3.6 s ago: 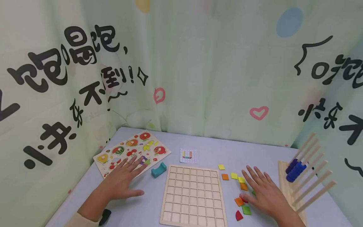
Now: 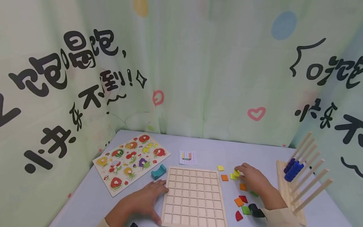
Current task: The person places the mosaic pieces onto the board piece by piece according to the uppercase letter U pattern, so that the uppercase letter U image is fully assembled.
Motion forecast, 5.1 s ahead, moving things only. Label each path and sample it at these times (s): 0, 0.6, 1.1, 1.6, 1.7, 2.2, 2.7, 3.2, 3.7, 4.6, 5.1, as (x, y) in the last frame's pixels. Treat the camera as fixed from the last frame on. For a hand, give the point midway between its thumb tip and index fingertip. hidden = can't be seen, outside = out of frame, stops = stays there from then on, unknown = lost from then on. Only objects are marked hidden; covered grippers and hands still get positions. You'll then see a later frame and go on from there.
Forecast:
yellow square tile: (237, 173) (221, 173) (208, 176) (198, 178) (195, 178) (189, 179) (184, 178) (181, 178) stops
right hand: (240, 175) (225, 172) (211, 174) (201, 176) (199, 176) (193, 177) (188, 177) (185, 177) (185, 176) (184, 177) (196, 173)

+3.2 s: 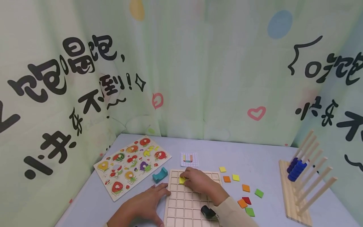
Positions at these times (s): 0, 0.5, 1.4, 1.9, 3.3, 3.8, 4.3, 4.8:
right hand: (187, 179) (186, 179) (186, 179) (197, 175) (226, 169) stops

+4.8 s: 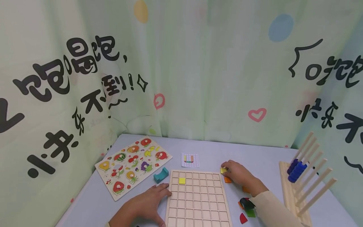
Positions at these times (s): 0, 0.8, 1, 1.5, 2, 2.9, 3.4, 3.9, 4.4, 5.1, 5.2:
yellow square tile: (223, 170) (220, 172) (218, 173) (212, 175) (206, 178) (194, 180) (188, 183) (184, 184) (183, 186) stops
right hand: (226, 169) (222, 171) (220, 172) (214, 174) (208, 177) (197, 179) (191, 182) (187, 183) (185, 185) stops

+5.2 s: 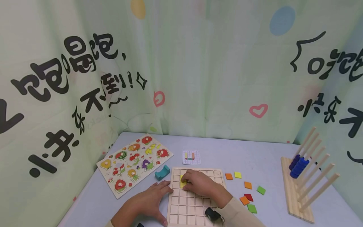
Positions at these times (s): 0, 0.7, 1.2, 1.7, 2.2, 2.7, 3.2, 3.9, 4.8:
right hand: (187, 183) (187, 184) (187, 184) (193, 179) (209, 176) (221, 176) (233, 177) (239, 174) (240, 175)

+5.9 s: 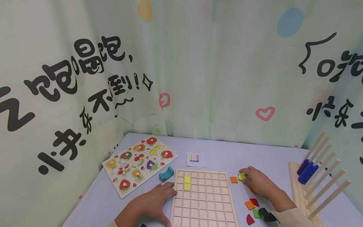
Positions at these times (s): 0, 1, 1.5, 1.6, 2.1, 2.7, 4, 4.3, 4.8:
yellow square tile: (242, 177) (228, 179) (220, 180) (218, 180) (212, 182) (202, 187) (188, 193) stops
right hand: (244, 176) (230, 178) (222, 178) (221, 178) (215, 182) (205, 186) (191, 191) stops

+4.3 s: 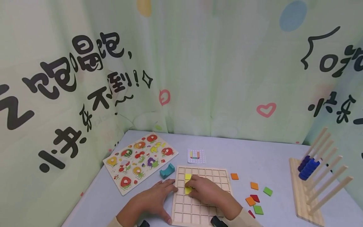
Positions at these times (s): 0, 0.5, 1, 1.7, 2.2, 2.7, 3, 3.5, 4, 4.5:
right hand: (191, 189) (191, 190) (191, 190) (203, 191) (227, 191) (243, 191) (250, 195) (256, 198) (256, 197) (254, 195)

